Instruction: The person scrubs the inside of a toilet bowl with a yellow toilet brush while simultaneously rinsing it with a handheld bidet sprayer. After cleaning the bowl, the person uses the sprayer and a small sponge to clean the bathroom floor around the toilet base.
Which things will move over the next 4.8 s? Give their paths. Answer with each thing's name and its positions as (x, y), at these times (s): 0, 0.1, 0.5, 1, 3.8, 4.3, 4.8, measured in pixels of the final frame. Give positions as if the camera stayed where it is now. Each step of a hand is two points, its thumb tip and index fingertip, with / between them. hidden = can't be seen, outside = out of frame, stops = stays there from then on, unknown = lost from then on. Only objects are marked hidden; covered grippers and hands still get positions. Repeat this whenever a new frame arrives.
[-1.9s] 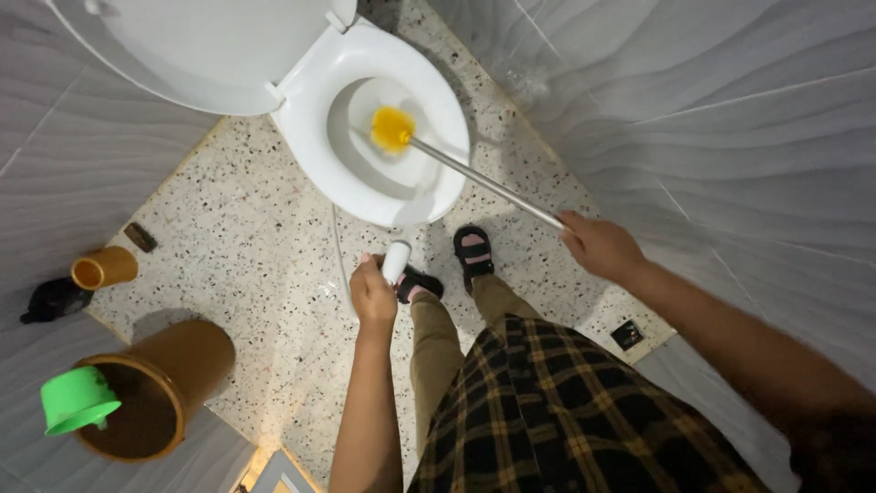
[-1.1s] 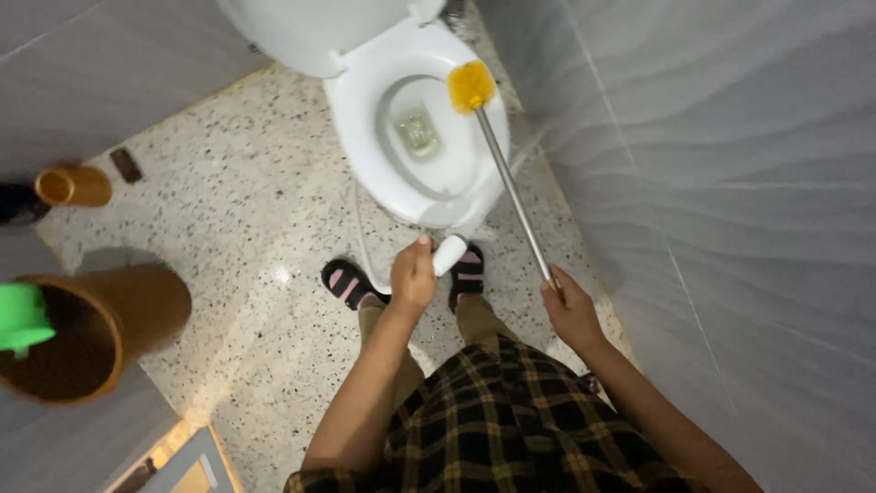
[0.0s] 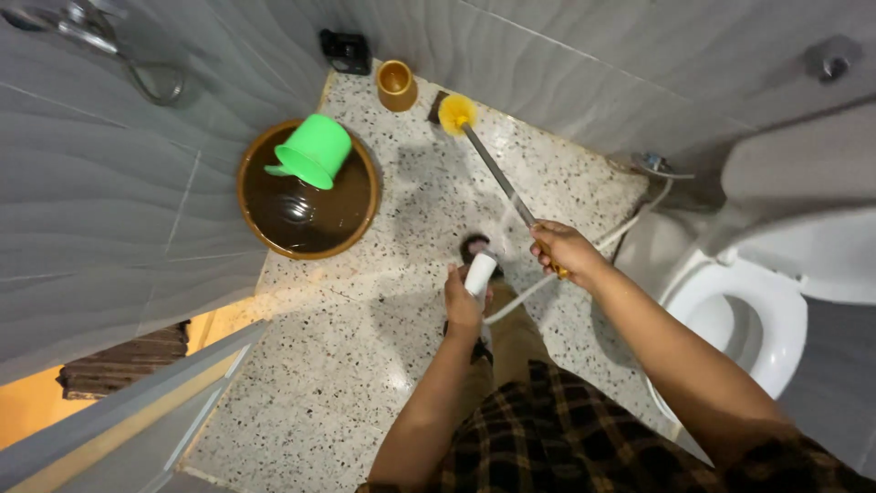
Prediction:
yellow toilet brush with metal handle: (493, 168) (476, 142) (427, 75) (399, 54) (400, 67) stops
white handheld bidet sprayer: (479, 274) (465, 248) (404, 190) (396, 182) hidden hidden hidden
small brown scrubbing sponge: (438, 107) (438, 107) (438, 107) (438, 107) (562, 153) (495, 168) (529, 163)
left hand: (455, 265)/(482, 272) (450, 255)/(456, 247) (376, 196)/(406, 190) (372, 186)/(388, 180) unknown
right hand: (533, 227)/(531, 225) (522, 200)/(520, 200) (453, 106)/(453, 114) (415, 61)/(413, 64) (546, 164)/(564, 152) (486, 191)/(480, 175) (521, 169)/(527, 159)

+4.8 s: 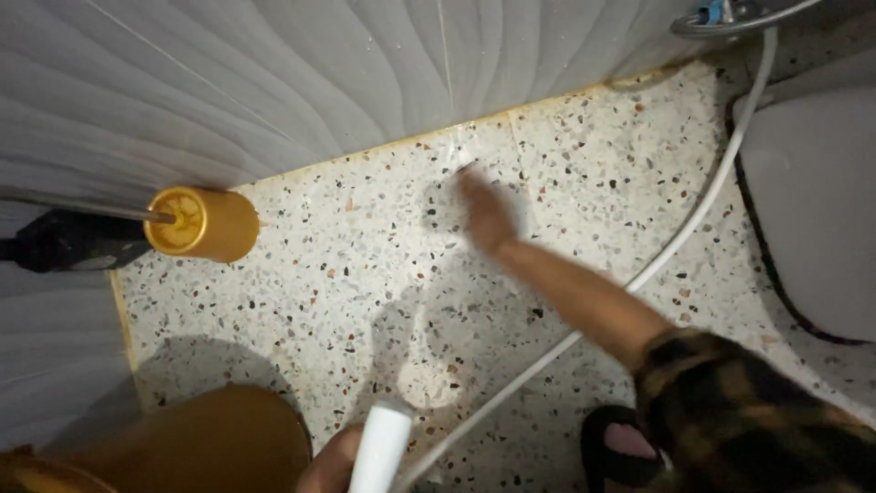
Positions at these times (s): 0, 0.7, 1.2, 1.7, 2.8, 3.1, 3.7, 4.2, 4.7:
white handheld bidet sprayer: hidden (496, 409) (433, 373) (411, 423) (431, 464) (442, 451) (528, 423) (518, 327) (406, 342)
small brown scrubbing sponge: (469, 182) (570, 224) (526, 194) (553, 222) (443, 342) (503, 292) (585, 226) (496, 288) (569, 203)
right hand: (471, 198)/(468, 174) (555, 251)/(566, 225) (507, 233)/(512, 196) (551, 248)/(539, 218) (443, 359)/(438, 340) (496, 315)/(488, 289) (585, 252)/(577, 234) (492, 301)/(487, 290) (576, 209)/(557, 211)

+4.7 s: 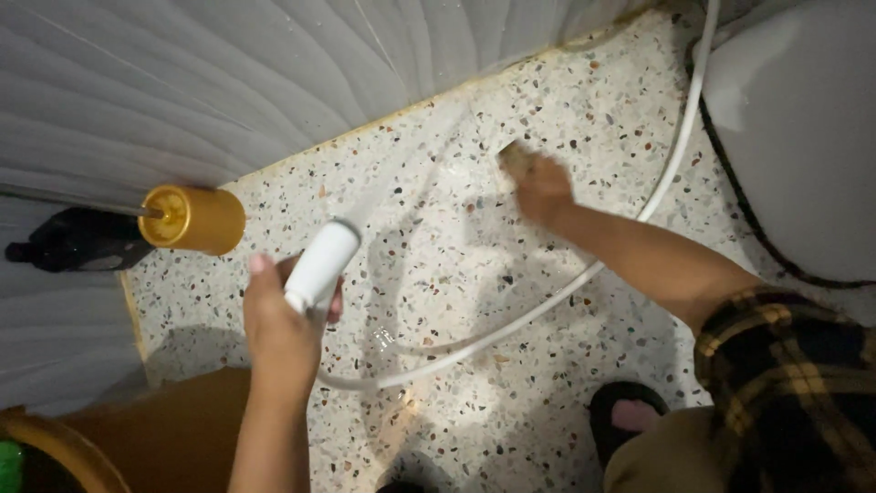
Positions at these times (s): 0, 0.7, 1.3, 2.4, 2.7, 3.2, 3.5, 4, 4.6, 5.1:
white handheld bidet sprayer: (322, 264) (253, 416) (419, 377) (350, 398) (395, 372) (458, 375) (491, 370) (479, 376) (525, 381) (549, 365)
small brown scrubbing sponge: (516, 160) (581, 127) (493, 174) (531, 80) (406, 203) (623, 111) (508, 232) (595, 130) (636, 198) (758, 286)
left hand: (263, 256)/(332, 265) (193, 433)/(266, 383) (375, 379)/(414, 363) (298, 408)/(355, 388) (349, 375)/(396, 366) (420, 371)/(455, 369) (462, 364)/(482, 360) (449, 372)/(472, 365) (501, 372)/(512, 369) (528, 353)/(538, 356)
right hand: (520, 164)/(507, 170) (573, 156)/(569, 137) (494, 189)/(492, 172) (511, 106)/(518, 79) (427, 212)/(398, 195) (596, 138)/(613, 106) (518, 253)/(495, 228) (595, 157)/(600, 129) (635, 233)/(628, 201) (727, 301)/(764, 277)

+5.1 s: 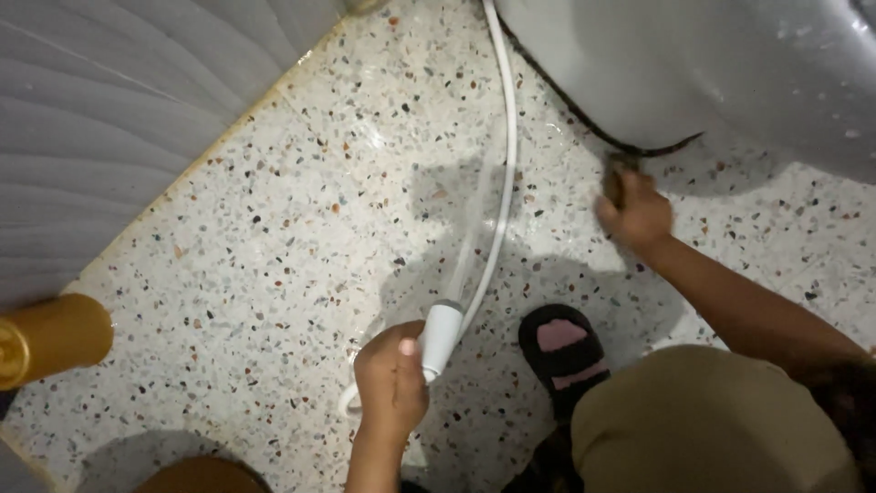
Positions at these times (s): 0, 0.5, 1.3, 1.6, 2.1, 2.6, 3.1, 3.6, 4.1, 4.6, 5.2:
white handheld bidet sprayer: (438, 340) (363, 374) (461, 322) (450, 300) (370, 300) (301, 357) (403, 265) (410, 340) (416, 408) (495, 385) (443, 414)
small brown scrubbing sponge: (620, 179) (427, 156) (456, 140) (429, 218) (439, 142) (476, 175) (583, 192) (457, 377) (660, 311) (513, 312) (740, 355)
left hand: (407, 341)/(432, 333) (340, 386)/(359, 364) (446, 325)/(448, 314) (436, 300)/(435, 293) (351, 310)/(358, 295) (270, 362)/(286, 381) (405, 236)/(382, 267) (433, 317)/(412, 330) (391, 390)/(393, 429) (474, 366)/(470, 409) (417, 395)/(431, 431)
right hand: (599, 203)/(623, 169) (427, 191)/(418, 147) (481, 165)/(466, 144) (442, 236)/(418, 217) (437, 185)/(431, 146) (483, 215)/(474, 178) (591, 228)/(576, 184) (442, 383)/(462, 370) (628, 327)/(662, 311) (498, 335)/(512, 309) (700, 358)/(744, 348)

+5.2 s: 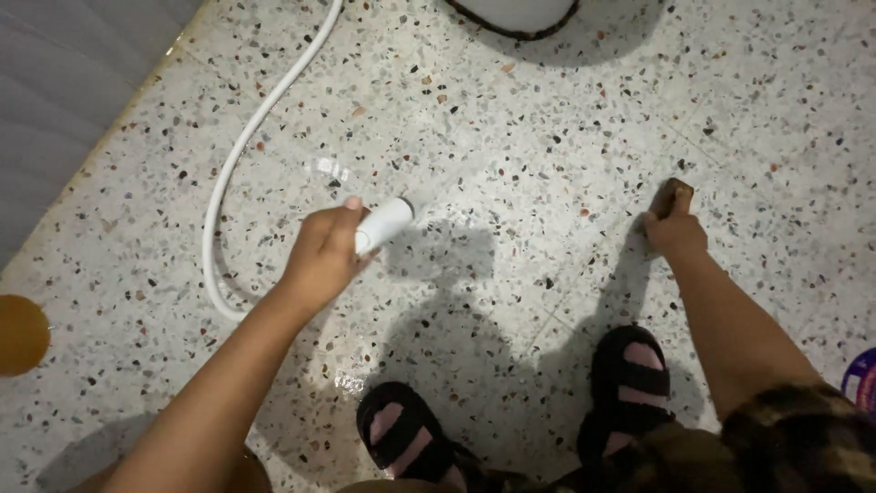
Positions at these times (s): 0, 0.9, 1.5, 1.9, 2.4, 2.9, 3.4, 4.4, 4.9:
white handheld bidet sprayer: (383, 225) (393, 249) (397, 259) (376, 288) (481, 226) (645, 207) (547, 211) (662, 250) (589, 231)
small brown scrubbing sponge: (671, 200) (661, 222) (421, 235) (548, 190) (492, 185) (717, 149) (523, 154) (707, 117) (707, 133)
left hand: (351, 199)/(379, 251) (363, 224)/(387, 268) (367, 231)/(392, 281) (336, 266)/(378, 297) (455, 204)/(477, 240) (629, 174)/(635, 230) (525, 196)/(543, 210) (652, 219)/(650, 258) (575, 202)/(581, 236)
right hand: (638, 212)/(673, 196) (631, 243)/(654, 236) (433, 251)/(433, 244) (555, 210)/(538, 190) (506, 208)/(485, 183) (697, 174)/(711, 166) (546, 177)/(537, 162) (694, 136)/(711, 112) (699, 153)/(703, 135)

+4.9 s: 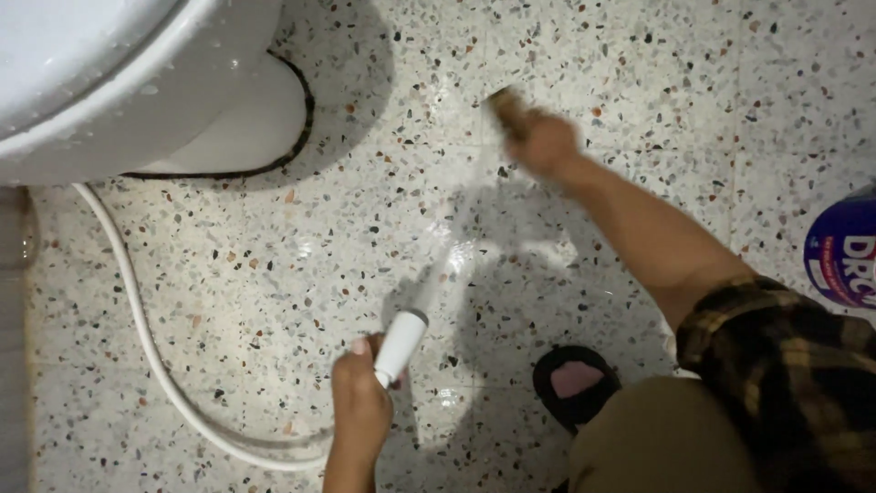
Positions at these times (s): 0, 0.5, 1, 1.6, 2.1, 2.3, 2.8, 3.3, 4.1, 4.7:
white handheld bidet sprayer: (400, 345) (416, 366) (410, 400) (348, 429) outside outside outside outside outside outside
small brown scrubbing sponge: (508, 111) (566, 110) (527, 102) (405, 192) (422, 175) (442, 213) (397, 262) (354, 456) (366, 454) (400, 298)
left hand: (358, 341)/(403, 345) (375, 367)/(420, 366) (364, 401)/(410, 392) (304, 449)/(353, 449) outside outside outside outside outside outside
right hand: (511, 135)/(508, 111) (564, 141)/(571, 109) (529, 129)/(531, 106) (424, 224)/(416, 187) (434, 205)/(405, 162) (455, 241)/(423, 195) (419, 289)/(386, 250) (380, 466)/(347, 447) (392, 470)/(362, 445) (403, 323)/(394, 287)

